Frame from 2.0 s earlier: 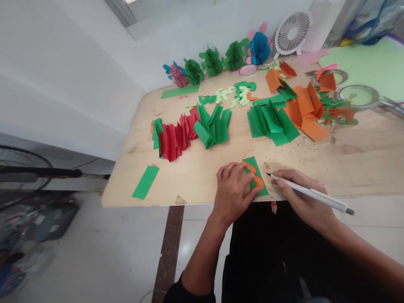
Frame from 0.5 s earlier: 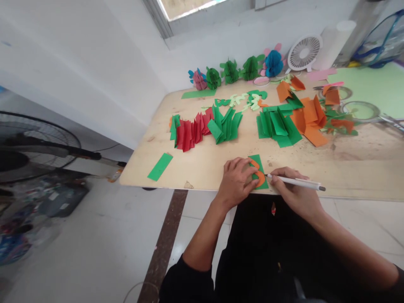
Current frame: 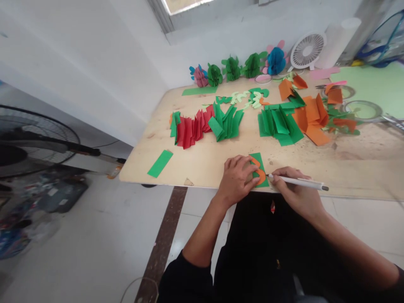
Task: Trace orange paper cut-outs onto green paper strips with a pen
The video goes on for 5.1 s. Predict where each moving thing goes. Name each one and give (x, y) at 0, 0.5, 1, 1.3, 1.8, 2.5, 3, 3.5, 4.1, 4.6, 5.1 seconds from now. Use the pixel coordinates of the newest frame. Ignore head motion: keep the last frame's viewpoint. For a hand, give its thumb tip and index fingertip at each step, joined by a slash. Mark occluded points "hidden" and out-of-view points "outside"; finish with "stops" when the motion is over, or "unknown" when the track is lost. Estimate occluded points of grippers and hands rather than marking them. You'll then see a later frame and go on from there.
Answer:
white pen: (298, 182) (299, 185) (299, 188) (296, 189) (305, 186) (285, 200) (284, 201) (285, 200) (288, 193) (277, 165) (273, 164)
left hand: (260, 179)/(259, 172) (259, 179)/(259, 172) (260, 179)/(259, 172) (260, 179)/(259, 171) (260, 179)/(259, 172) (259, 180)/(257, 171) (251, 189)/(254, 173) (247, 190)/(253, 173) stops
right hand: (273, 177)/(272, 178) (274, 180)/(273, 183) (272, 183)/(271, 186) (270, 185)/(269, 189) (276, 180)/(274, 179) (270, 186)/(260, 175) (270, 185)/(262, 175) (270, 185)/(263, 176) (269, 180)/(261, 171) (256, 161)/(253, 160) (253, 161)/(252, 161)

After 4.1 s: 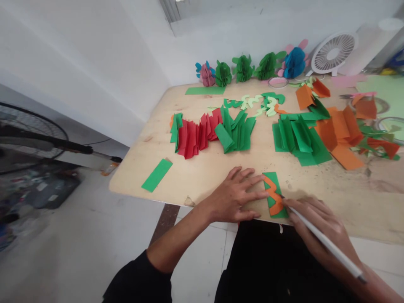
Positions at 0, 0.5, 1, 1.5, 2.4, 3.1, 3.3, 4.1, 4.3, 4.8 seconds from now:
white pen: (324, 240) (305, 197) (299, 195) (299, 197) (303, 203) (308, 207) (309, 208) (305, 214) (303, 214) (308, 209)
right hand: (293, 214)/(283, 202) (276, 187)/(272, 184) (273, 187)/(269, 184) (273, 188)/(270, 184) (276, 192)/(272, 188) (280, 194)/(275, 190) (280, 194)/(275, 190) (279, 198)/(271, 190) (278, 199)/(272, 191) (279, 194)/(272, 188)

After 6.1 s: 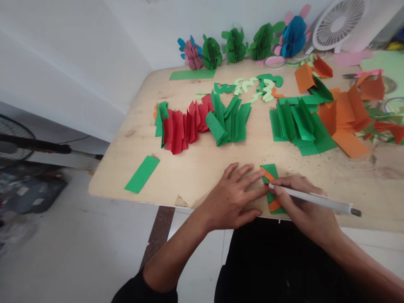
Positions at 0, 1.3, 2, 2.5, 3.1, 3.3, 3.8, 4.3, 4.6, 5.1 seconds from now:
white pen: (312, 198) (315, 199) (311, 198) (316, 197) (316, 196) (315, 195) (323, 239) (318, 241) (318, 241) (331, 229)
right hand: (276, 188)/(273, 189) (278, 187)/(275, 187) (276, 188)/(273, 189) (278, 186)/(276, 187) (279, 183)/(277, 185) (279, 182)/(275, 180) (289, 207)/(277, 196) stops

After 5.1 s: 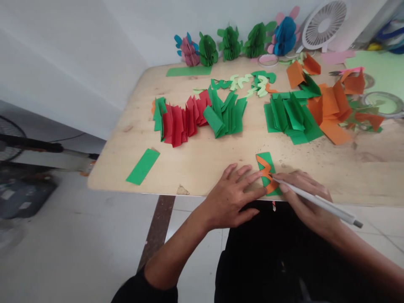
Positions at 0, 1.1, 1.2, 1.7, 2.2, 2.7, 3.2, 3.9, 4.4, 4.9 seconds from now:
white pen: (316, 200) (304, 190) (304, 190) (308, 192) (314, 196) (317, 199) (318, 201) (307, 212) (317, 204) (316, 193)
right hand: (281, 185)/(272, 179) (273, 179)/(269, 179) (273, 180)/(269, 179) (277, 180)/(273, 182) (281, 183)/(277, 184) (283, 185)/(280, 186) (284, 186)/(280, 189) (279, 192)/(272, 184) (282, 189)/(274, 182) (277, 185)/(274, 187)

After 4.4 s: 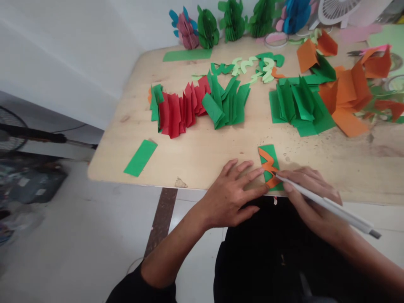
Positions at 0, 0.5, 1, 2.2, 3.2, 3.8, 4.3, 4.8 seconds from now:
white pen: (324, 204) (325, 191) (322, 191) (329, 189) (331, 190) (327, 193) (323, 194) (334, 198)
right hand: (285, 185)/(277, 178) (280, 181)/(276, 183) (278, 181)/(275, 186) (284, 178)/(281, 182) (285, 177)/(284, 181) (283, 180)/(280, 183) (281, 182)/(277, 185) (299, 177)/(291, 168)

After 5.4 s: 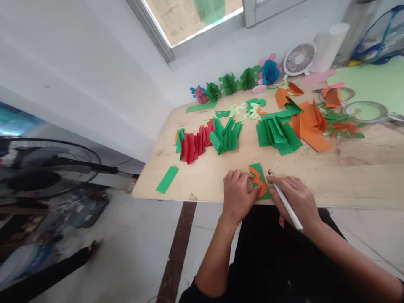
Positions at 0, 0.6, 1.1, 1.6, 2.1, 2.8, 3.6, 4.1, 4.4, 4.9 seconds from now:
white pen: (285, 202) (283, 202) (282, 199) (284, 198) (292, 199) (308, 198) (304, 198) (306, 202) (322, 202) (319, 193)
orange wavy paper cut-out: (258, 182) (262, 185) (263, 184) (265, 184) (270, 181) (281, 178) (278, 178) (279, 179) (286, 176) (287, 174)
green paper strip: (260, 179) (260, 179) (260, 179) (260, 179) (260, 179) (260, 177) (242, 160) (231, 140) (260, 130) (285, 118)
left hand: (261, 187)/(254, 181) (260, 186)/(258, 184) (254, 181)/(254, 172) (260, 173)/(256, 165) (254, 171)/(255, 168) (268, 197)/(269, 194) (244, 173)/(246, 175) (237, 152)/(238, 152) (260, 132)/(262, 130) (284, 118)/(281, 112)
right hand: (272, 189)/(265, 180) (273, 190)/(267, 182) (272, 189)/(266, 180) (274, 188)/(267, 179) (277, 184)/(274, 178) (288, 182)/(287, 174) (285, 181)/(284, 174) (285, 183)/(283, 176) (295, 179)/(291, 175) (295, 179)/(291, 172)

